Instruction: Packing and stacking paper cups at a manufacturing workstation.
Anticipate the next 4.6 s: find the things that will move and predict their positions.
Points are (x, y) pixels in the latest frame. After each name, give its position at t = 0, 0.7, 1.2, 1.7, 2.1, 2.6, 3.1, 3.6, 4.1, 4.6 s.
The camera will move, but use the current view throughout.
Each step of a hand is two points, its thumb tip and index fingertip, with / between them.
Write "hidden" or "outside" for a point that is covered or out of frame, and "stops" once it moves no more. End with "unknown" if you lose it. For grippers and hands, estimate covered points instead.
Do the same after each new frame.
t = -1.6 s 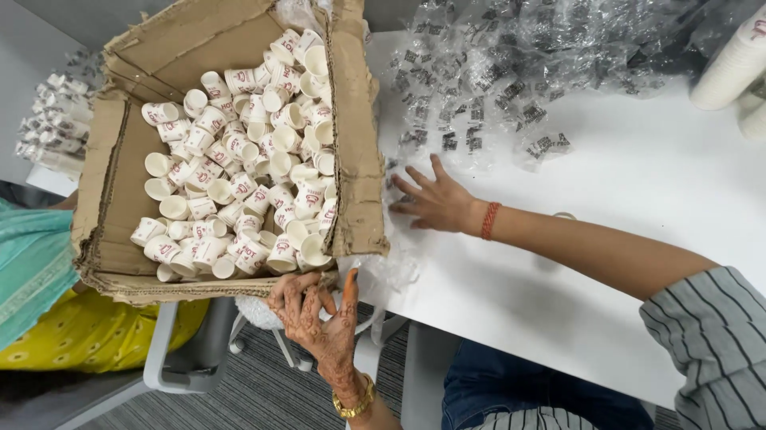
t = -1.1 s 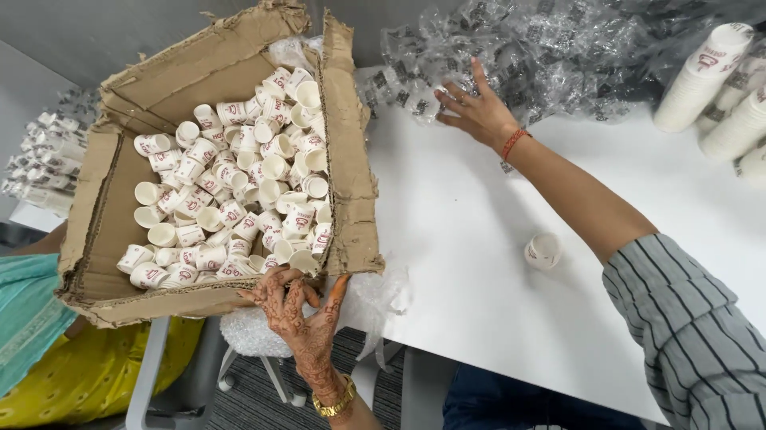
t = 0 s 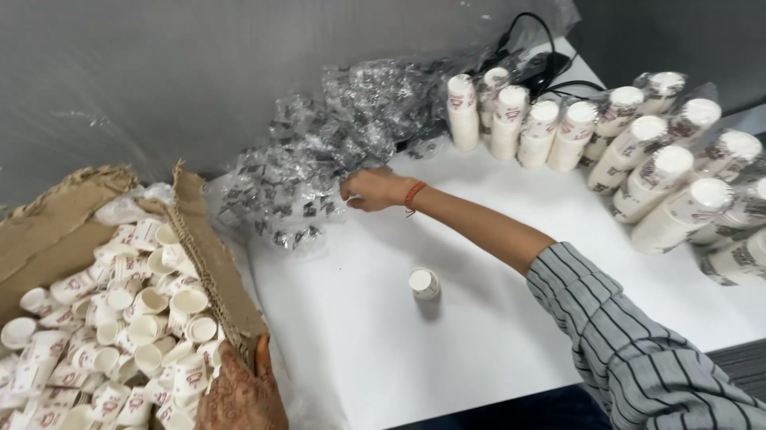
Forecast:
cardboard box of paper cups: (108, 322) (51, 386) stops
pile of clear plastic sleeves: (329, 149) (303, 167) stops
left hand: (266, 332)/(230, 339) outside (137, 340)/(80, 323) (151, 335)/(105, 303) (148, 349)/(120, 340) (102, 350)/(85, 339) (296, 261)/(285, 242) (303, 242)/(294, 205) (160, 311)/(96, 296) (123, 299)/(58, 281)
right hand: (354, 204)/(348, 197) (399, 216)/(392, 204) unknown

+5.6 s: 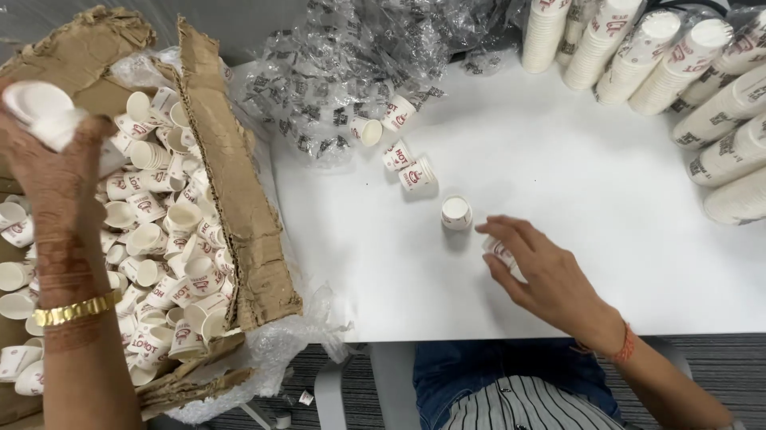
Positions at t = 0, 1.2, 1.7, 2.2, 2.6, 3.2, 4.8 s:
white paper cup with red print: (500, 251) (512, 222) (456, 211) (456, 223) hidden hidden hidden
white paper cup with red print: hidden (486, 219) (486, 219) (500, 227) (457, 213) (449, 230) (449, 230)
white paper cup with red print: (416, 176) (416, 176) (416, 176) (416, 176) (416, 176) (411, 193) (424, 199)
left hand: (113, 144)/(19, 109) (465, 298)/(433, 251) (476, 261)/(427, 220) (455, 275)/(425, 240) (457, 255)/(425, 219) (422, 213)/(406, 176) (442, 208)/(412, 165)
right hand: (485, 265)/(483, 236) (512, 239)/(531, 226) (454, 222)/(463, 202) (496, 250)/(504, 208) (459, 235)/(463, 195) (432, 192)/(428, 162) unknown

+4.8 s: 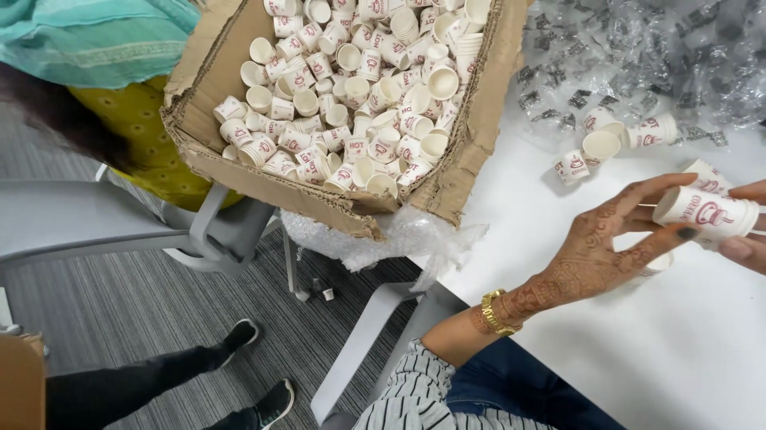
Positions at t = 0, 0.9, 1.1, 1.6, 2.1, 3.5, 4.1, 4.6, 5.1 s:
white paper cup with red print: (706, 215) outside (678, 240) (628, 260) (628, 263) (607, 238) (606, 233) (611, 250) (582, 240)
white paper cup with red print: (706, 179) (706, 179) (706, 179) (719, 162) (744, 177) outside (682, 270) (696, 245) (692, 264)
left hand: (688, 239)/(681, 181) (638, 273)/(653, 228) (647, 283)/(630, 213) (632, 294)/(618, 224) (625, 303)/(605, 221) (604, 269)/(589, 222) (609, 265)/(584, 223) (616, 279)/(600, 232) (591, 268)/(569, 225)

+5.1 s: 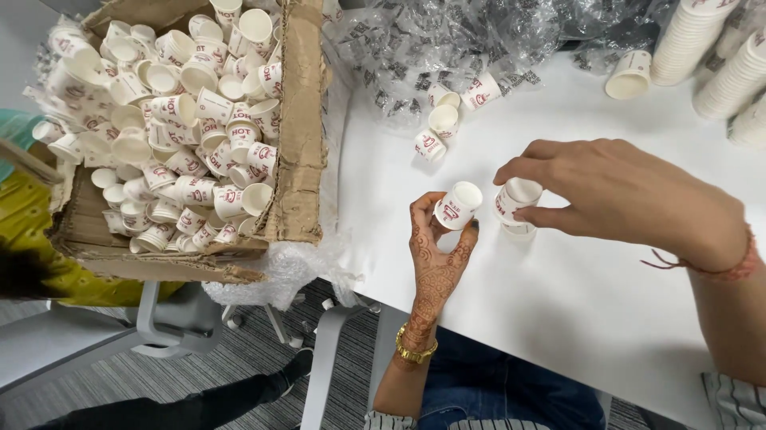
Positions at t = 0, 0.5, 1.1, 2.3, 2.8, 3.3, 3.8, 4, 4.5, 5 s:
white paper cup with red print: (457, 205) (467, 213) (505, 211) (516, 211) (515, 212) (515, 212) (515, 212) hidden hidden hidden
white paper cup with red print: (628, 75) (628, 75) (628, 75) (634, 62) (528, 102) (492, 170) (531, 167) (529, 180) (521, 203) hidden
white paper cup with red print: hidden hidden hidden hidden (435, 136) (439, 175) (446, 184) (432, 185) (485, 193) (526, 197)
left hand: (477, 226)/(447, 195) (486, 233)/(457, 195) (536, 225)/(508, 190) (535, 230)/(517, 194) (477, 194)/(452, 154) (442, 177)/(442, 155) (441, 182)/(445, 164) (433, 181)/(435, 159) (503, 201)/(467, 158) (533, 236)/(512, 184)
right hand: (512, 210)/(508, 182) (522, 227)/(506, 197) (531, 197)/(531, 153) (607, 100)/(617, 64) (539, 126)/(551, 86) (509, 202)/(501, 141) (537, 201)/(523, 137) (536, 206)/(512, 151) (543, 240)/(526, 185) (536, 153)/(531, 107)

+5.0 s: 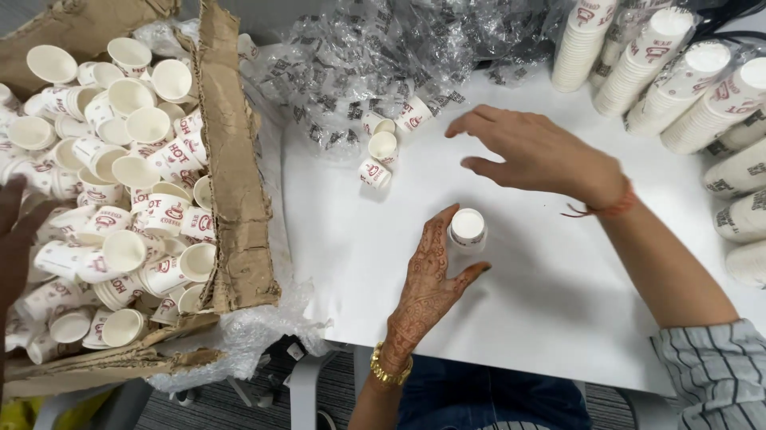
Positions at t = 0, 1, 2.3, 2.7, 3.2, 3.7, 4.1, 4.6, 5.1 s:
white paper cup with red print: (413, 115) (441, 132) (480, 209) hidden hidden hidden hidden hidden hidden
white paper cup with red print: hidden (362, 145) (403, 219) (467, 220) (461, 226) (425, 204) (425, 204) (425, 204) hidden
white paper cup with red print: (375, 173) (375, 173) (375, 173) (375, 173) (375, 173) (375, 173) (378, 170) (383, 168) (425, 201)
white paper cup with red print: (383, 146) (383, 146) (383, 146) (383, 146) (383, 146) (383, 146) (395, 146) (455, 113) (451, 126)
white paper cup with red print: (379, 125) (379, 125) (379, 125) (379, 125) (379, 125) (379, 125) (388, 124) (444, 90) (441, 96)
left hand: (482, 255)/(453, 209) (398, 161)/(369, 130) (430, 235)/(395, 203) (488, 242)/(460, 208) (481, 244)/(456, 210) (424, 220)/(400, 182) (393, 188)/(369, 160) (398, 179)/(370, 155) (433, 211)/(415, 185)
right hand: (468, 177)/(454, 136) (451, 163)/(441, 113) (478, 232)/(466, 185) (504, 257)/(469, 192) (483, 257)/(460, 211) (420, 176)/(397, 147) (399, 171)/(379, 137) (435, 143)/(437, 107) (441, 155)/(434, 118)

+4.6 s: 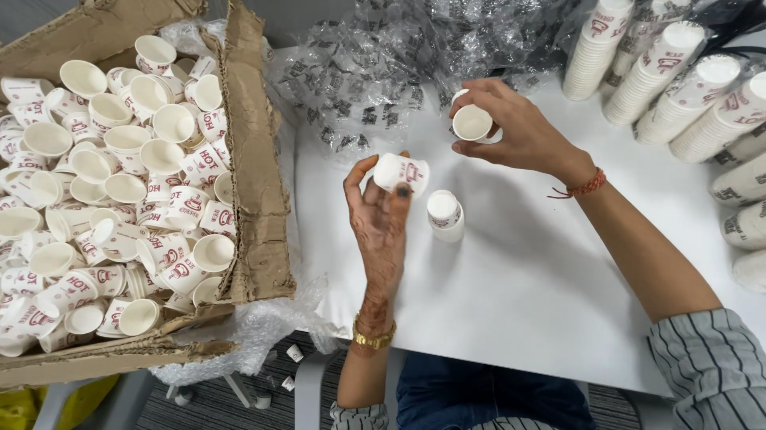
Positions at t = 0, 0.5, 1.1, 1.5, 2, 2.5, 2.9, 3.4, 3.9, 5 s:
white paper cup with red print: (401, 174) (442, 209) (447, 210) hidden hidden hidden hidden hidden hidden hidden
white paper cup with red print: (474, 123) (471, 135) (471, 170) (443, 204) (430, 191) (453, 203) hidden hidden hidden hidden
white paper cup with red print: (463, 100) (462, 106) (468, 133) (450, 160) (484, 128) (483, 131) (459, 194) (455, 211) stops
clear printed plastic sleeve: (475, 120) (475, 120) (475, 120) (475, 120) (475, 120) (475, 120) (475, 120) (469, 122) (458, 114) (444, 111)
left hand: (417, 186)/(389, 161) (449, 219)/(433, 192) (473, 226)/(437, 191) (469, 217)/(422, 171) (445, 210)/(409, 180) (473, 213)/(445, 186) (476, 227)/(425, 183) (470, 260)/(436, 213) (402, 229)/(381, 195) (403, 192)/(386, 169)
right hand: (453, 151)/(457, 117) (459, 163)/(454, 127) (477, 189)/(459, 157) (479, 190)/(445, 169) (483, 155)/(470, 133) (473, 165)/(475, 134) (458, 200)/(456, 165) (463, 168)/(459, 146) (475, 133)/(481, 122) (448, 179)/(454, 165)

